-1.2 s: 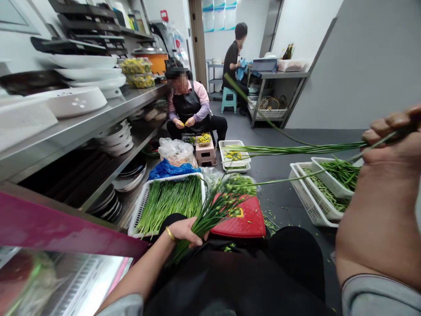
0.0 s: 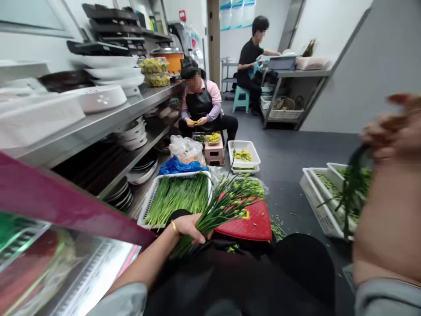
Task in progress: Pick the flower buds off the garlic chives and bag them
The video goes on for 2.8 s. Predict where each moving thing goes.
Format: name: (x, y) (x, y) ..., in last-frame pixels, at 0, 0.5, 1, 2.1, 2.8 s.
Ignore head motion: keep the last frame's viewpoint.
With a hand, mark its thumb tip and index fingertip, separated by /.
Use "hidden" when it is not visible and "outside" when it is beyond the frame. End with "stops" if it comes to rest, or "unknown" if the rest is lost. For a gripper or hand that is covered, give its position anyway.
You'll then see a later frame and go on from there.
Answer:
large bunch of garlic chives: (210, 218) (213, 219) (211, 209) (208, 197) (207, 182)
small bunch of garlic chives: (355, 171) (249, 175) (341, 141) (333, 179) (246, 191)
left hand: (206, 244)/(209, 238) (207, 245)/(212, 239) (215, 225)/(212, 223) (215, 211)/(213, 207) (216, 193)/(214, 194)
right hand: (366, 105)/(356, 117) (257, 145)/(259, 153) (337, 114)/(339, 134) (378, 136)/(372, 149) (245, 168)/(245, 176)

